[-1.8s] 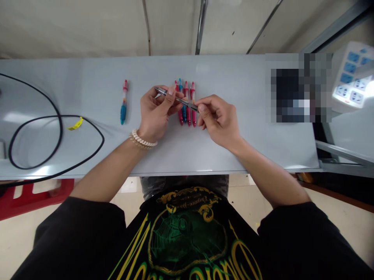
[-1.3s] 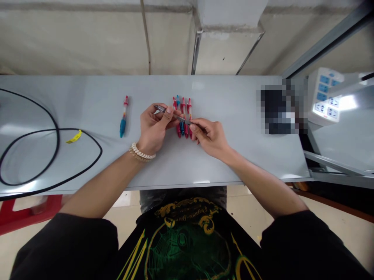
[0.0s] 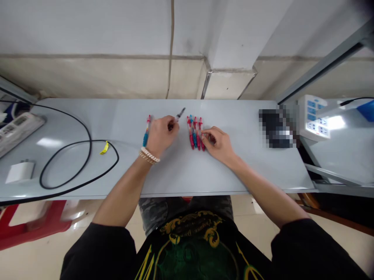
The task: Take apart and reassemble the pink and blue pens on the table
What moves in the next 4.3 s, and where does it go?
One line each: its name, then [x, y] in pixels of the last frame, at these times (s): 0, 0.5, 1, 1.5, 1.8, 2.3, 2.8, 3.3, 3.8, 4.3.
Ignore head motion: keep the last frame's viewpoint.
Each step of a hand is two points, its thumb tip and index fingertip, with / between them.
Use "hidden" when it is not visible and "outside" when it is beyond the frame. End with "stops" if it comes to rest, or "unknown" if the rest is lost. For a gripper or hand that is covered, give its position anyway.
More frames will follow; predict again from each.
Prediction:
black and clear pen: [176, 119] [163, 117] [152, 121] [148, 123] [148, 123] [149, 119] [164, 117] [156, 116] [154, 115] [157, 116]
left hand: [177, 124]/[178, 125] [166, 127]/[165, 112] [148, 93]/[152, 117] [131, 94]/[143, 120] [127, 94]/[142, 121] [132, 90]/[147, 119] [164, 127]/[168, 125] [161, 126]/[163, 125] [164, 127]/[162, 124] [167, 126]/[163, 121]
right hand: [203, 137]/[200, 136] [204, 140]/[202, 142] [202, 140]/[200, 142] [202, 140]/[200, 142] [202, 140]/[200, 142] [203, 140]/[201, 143] [206, 142]/[202, 144] [204, 143]/[202, 144] [206, 142]/[203, 144] [208, 140]/[205, 140]

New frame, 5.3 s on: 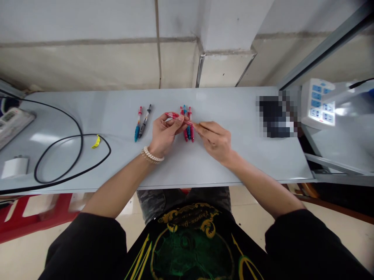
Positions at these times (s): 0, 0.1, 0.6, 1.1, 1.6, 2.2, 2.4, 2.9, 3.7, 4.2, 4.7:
left hand: [186, 116]/[178, 117] [186, 115]/[178, 117] [184, 114]/[177, 116] [186, 114]/[179, 116] [184, 112]/[179, 117] [179, 109]/[174, 114] [175, 107]/[172, 114] [176, 109]/[173, 115] [180, 108]/[173, 115] stops
right hand: [199, 129]/[188, 128] [198, 128]/[190, 126] [197, 128]/[192, 127] [195, 129]/[193, 123] [195, 130]/[193, 124] [198, 128]/[196, 130] [197, 128]/[196, 128] [197, 129]/[194, 128] [196, 131]/[193, 130] stops

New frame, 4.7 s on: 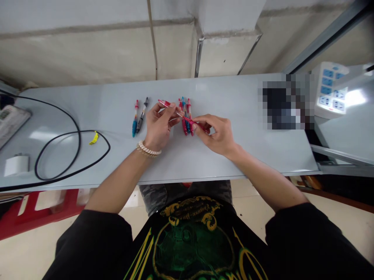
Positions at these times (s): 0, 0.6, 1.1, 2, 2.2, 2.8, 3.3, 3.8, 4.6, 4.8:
right hand: [194, 125]/[191, 125] [194, 126]/[190, 125] [194, 126]/[190, 125] [193, 126]/[190, 125] [192, 127]/[190, 125] [192, 128]/[189, 127] [193, 125]/[192, 124] [195, 122]/[192, 121] [198, 120]/[196, 120] [201, 119]/[198, 120]

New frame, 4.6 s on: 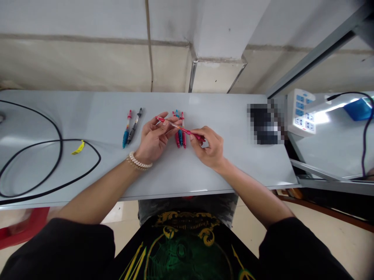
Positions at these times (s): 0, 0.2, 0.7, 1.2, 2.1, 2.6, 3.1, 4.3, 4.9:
pink pen with red clip: [181, 128] [180, 128] [177, 127] [178, 130] [176, 128] [177, 128] [178, 130] [185, 136] [190, 129]
left hand: [171, 119]/[167, 115] [170, 116]/[163, 119] [168, 114]/[160, 121] [175, 121]/[168, 124] [172, 117]/[166, 122] [172, 117]/[166, 123] [174, 119]/[168, 123] [190, 137]/[185, 135] [185, 131]/[183, 128]
right hand: [191, 135]/[189, 135] [194, 134]/[190, 135] [193, 134]/[190, 134] [188, 137]/[188, 138] [189, 136]/[187, 131] [187, 137]/[187, 133] [188, 137]/[188, 135] [183, 140]/[185, 136] [189, 132]/[190, 133]

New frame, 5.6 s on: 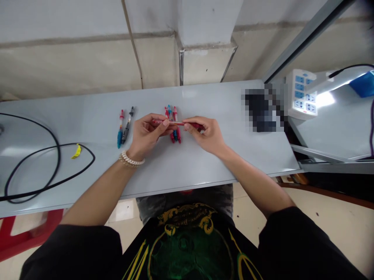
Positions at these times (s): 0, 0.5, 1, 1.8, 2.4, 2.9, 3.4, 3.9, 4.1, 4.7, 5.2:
pink pen with red clip: [177, 124] [175, 126] [171, 123] [171, 126] [146, 134] [149, 134] [145, 121] [144, 114] [144, 114] [143, 112] hidden
pink pen with grip and refill: [177, 127] [177, 127] [177, 127] [177, 127] [177, 127] [177, 127] [177, 127] [181, 125] [179, 121] [166, 124] [166, 123]
left hand: [171, 121]/[166, 120] [172, 125]/[165, 124] [167, 118]/[162, 115] [145, 103]/[159, 120] [129, 100]/[137, 117] [132, 103]/[138, 118] [154, 124]/[148, 112] [147, 122]/[147, 114] [156, 115]/[150, 108] [159, 111]/[157, 117] [157, 109]/[155, 115]
right hand: [182, 124]/[179, 124] [183, 127]/[179, 128] [181, 130]/[175, 125] [179, 132]/[175, 130] [176, 138]/[178, 140] [178, 136]/[179, 139] [181, 136]/[177, 135] [185, 135]/[184, 135] [184, 130]/[184, 127] [181, 130]/[174, 130] [178, 131]/[176, 126]

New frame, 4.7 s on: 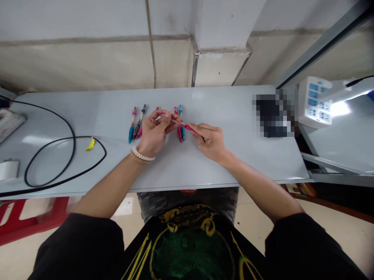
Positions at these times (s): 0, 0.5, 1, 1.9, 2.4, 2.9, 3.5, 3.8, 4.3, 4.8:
pink pen with grip and refill: [179, 123] [179, 122] [180, 122] [190, 120] [198, 121] [197, 127] [200, 122] [203, 125] [211, 129] [203, 126]
clear pen barrel with pink clip: hidden hidden hidden [151, 109] [161, 115] [163, 114] [164, 115] stops
left hand: [173, 110]/[169, 115] [170, 108]/[167, 114] [170, 106]/[167, 112] [148, 98]/[149, 106] [163, 100]/[159, 110] [166, 105]/[163, 111] stops
right hand: [192, 130]/[184, 129] [188, 130]/[187, 125] [189, 131]/[188, 129] [195, 122]/[196, 122] [197, 123]/[200, 123] [193, 135]/[198, 126] [194, 128]/[192, 119] [194, 133]/[201, 127] [195, 135]/[211, 128] [193, 131]/[203, 129]

